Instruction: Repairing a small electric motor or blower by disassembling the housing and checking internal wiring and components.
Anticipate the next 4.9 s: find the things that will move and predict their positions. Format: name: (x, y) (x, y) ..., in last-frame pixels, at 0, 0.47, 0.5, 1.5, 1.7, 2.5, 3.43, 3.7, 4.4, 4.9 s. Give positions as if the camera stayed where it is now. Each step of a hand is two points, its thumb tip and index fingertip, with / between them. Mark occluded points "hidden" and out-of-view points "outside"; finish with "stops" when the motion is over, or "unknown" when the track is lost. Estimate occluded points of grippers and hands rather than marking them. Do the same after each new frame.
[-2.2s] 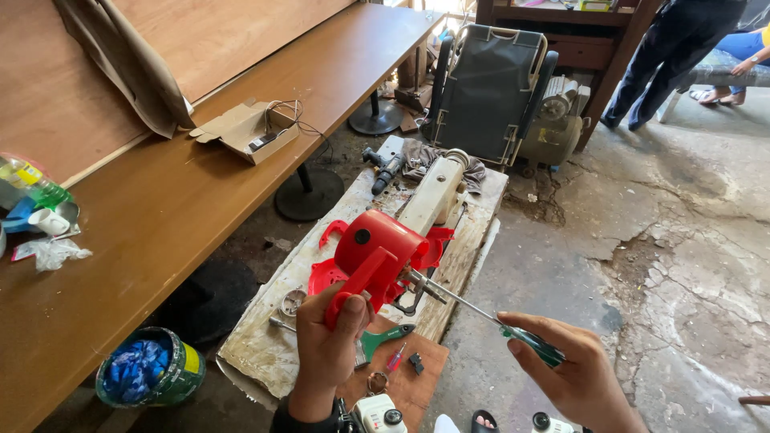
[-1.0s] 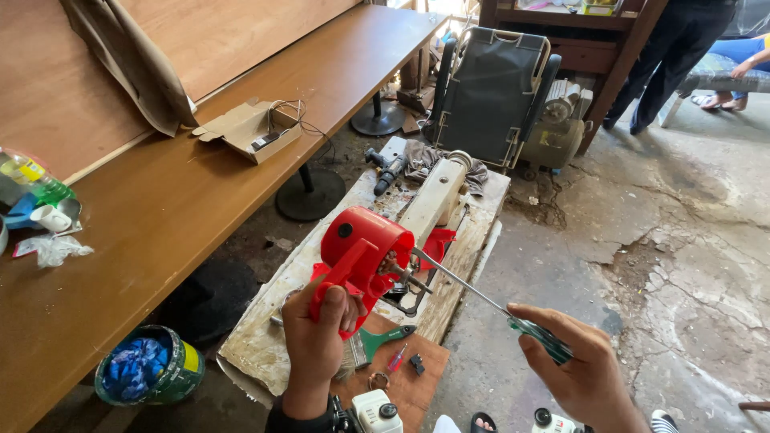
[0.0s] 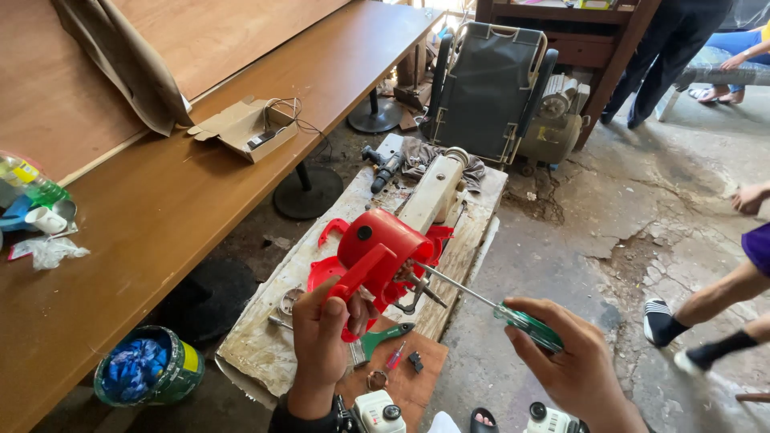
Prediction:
red blower motor housing: (380, 254) (396, 261) (396, 261) (361, 250) stops
left hand: (330, 299)/(353, 317) (355, 309)/(372, 324) (355, 310)/(372, 324) (318, 295)/(339, 319) stops
right hand: (511, 332)/(511, 304) (502, 330)/(503, 304) (502, 331)/(502, 306) (520, 336)/(520, 311) stops

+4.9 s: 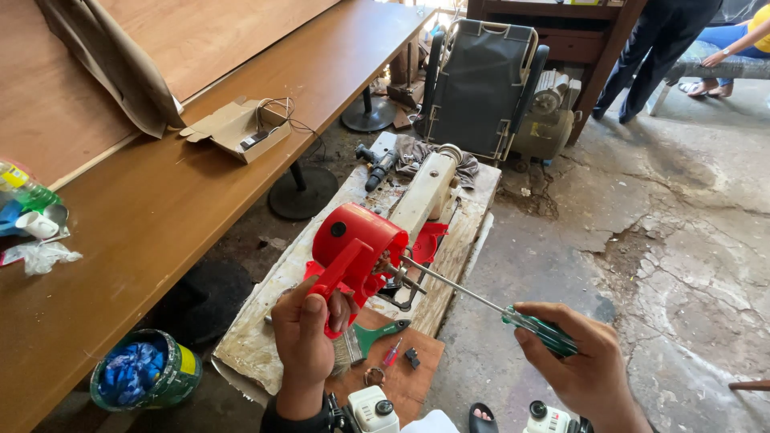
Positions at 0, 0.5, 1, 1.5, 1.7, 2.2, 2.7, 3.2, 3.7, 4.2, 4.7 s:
red blower motor housing: (357, 249) (357, 249) (372, 248) (412, 267) (412, 269) (406, 264) (412, 266) (405, 273) (408, 276) (406, 277) (399, 273)
left hand: (312, 296)/(334, 319) (311, 295)/(336, 316) (325, 293)/(345, 313) (371, 299)/(387, 319) (371, 302)/(386, 322) (367, 296)/(381, 318) (393, 310)/(383, 323) (396, 309)/(375, 326) (398, 312)/(377, 331) (394, 314)/(372, 334) (386, 311)/(373, 323)
right hand: (519, 333)/(521, 309) (522, 331)/(524, 307) (525, 332)/(527, 307) (514, 337)/(516, 311) (516, 338)/(519, 311) (524, 344)/(524, 314) (507, 333)/(506, 306) (494, 331)/(491, 304) (498, 332)/(495, 307) (498, 337)/(495, 307) (502, 340)/(498, 309)

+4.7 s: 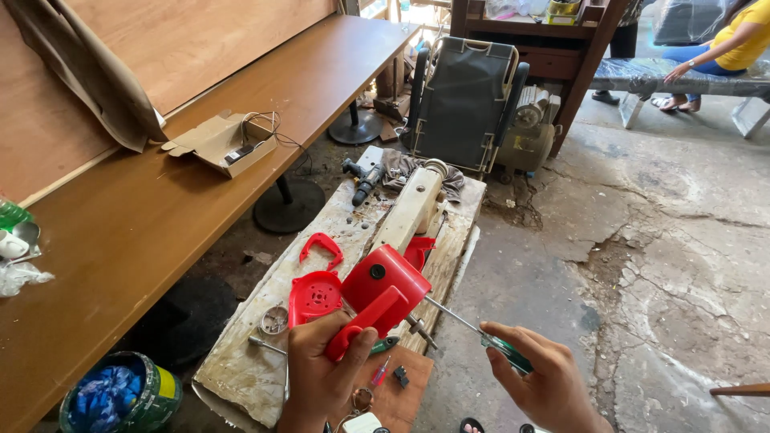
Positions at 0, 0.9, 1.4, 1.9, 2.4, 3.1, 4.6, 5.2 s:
red blower motor housing: (385, 290) (390, 292) (381, 286) (377, 289) (385, 293) (345, 277) (375, 284) (367, 278)
long green-handled screwdriver: (484, 334) (482, 335) (476, 328) (459, 324) (460, 324) (453, 316) (446, 331) (451, 338)
left hand: (372, 329)/(359, 342) (376, 334)/(352, 352) (366, 329)/(358, 343) (373, 334)/(364, 347) (389, 333)/(362, 354) (350, 312)/(349, 334) (371, 320)/(369, 341) (362, 317)/(360, 341)
right hand: (489, 354)/(486, 323) (486, 354)/(482, 326) (481, 346)/(478, 317) (460, 336)/(452, 307) (461, 338)/(456, 315) (464, 337)/(460, 315) (452, 344)/(441, 317) (464, 355)/(448, 332)

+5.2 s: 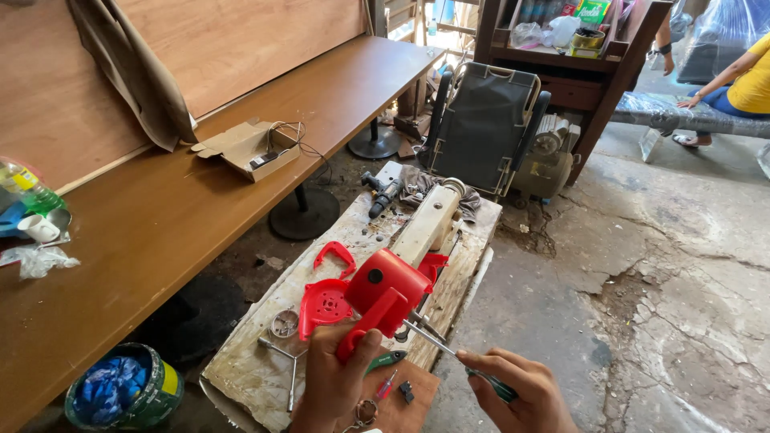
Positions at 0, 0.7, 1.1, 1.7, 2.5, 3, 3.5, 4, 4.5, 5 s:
red blower motor housing: (385, 292) (391, 295) (389, 297) (392, 299) (375, 296) (393, 306) (377, 290) (408, 304) stops
long green-handled screwdriver: (464, 361) (457, 354) (460, 362) (458, 364) (483, 354) (485, 352) (486, 339) (492, 340) (488, 350) (486, 350)
left hand: (377, 330)/(373, 355) (385, 331)/(381, 354) (386, 335)/(387, 352) (388, 337)/(384, 362) (366, 339)/(360, 366) (390, 347)/(377, 370) (351, 312)/(349, 352) (390, 331)/(383, 366) (401, 344)/(384, 374) (402, 347)/(384, 377)
right hand: (476, 380)/(461, 354) (460, 368)/(451, 341) (466, 378)/(455, 352) (462, 375)/(450, 350) (496, 377)/(487, 349) (491, 372)/(483, 342) (500, 365)/(494, 333) (494, 357)/(488, 330) (491, 367)/(483, 340) (487, 365)/(480, 340)

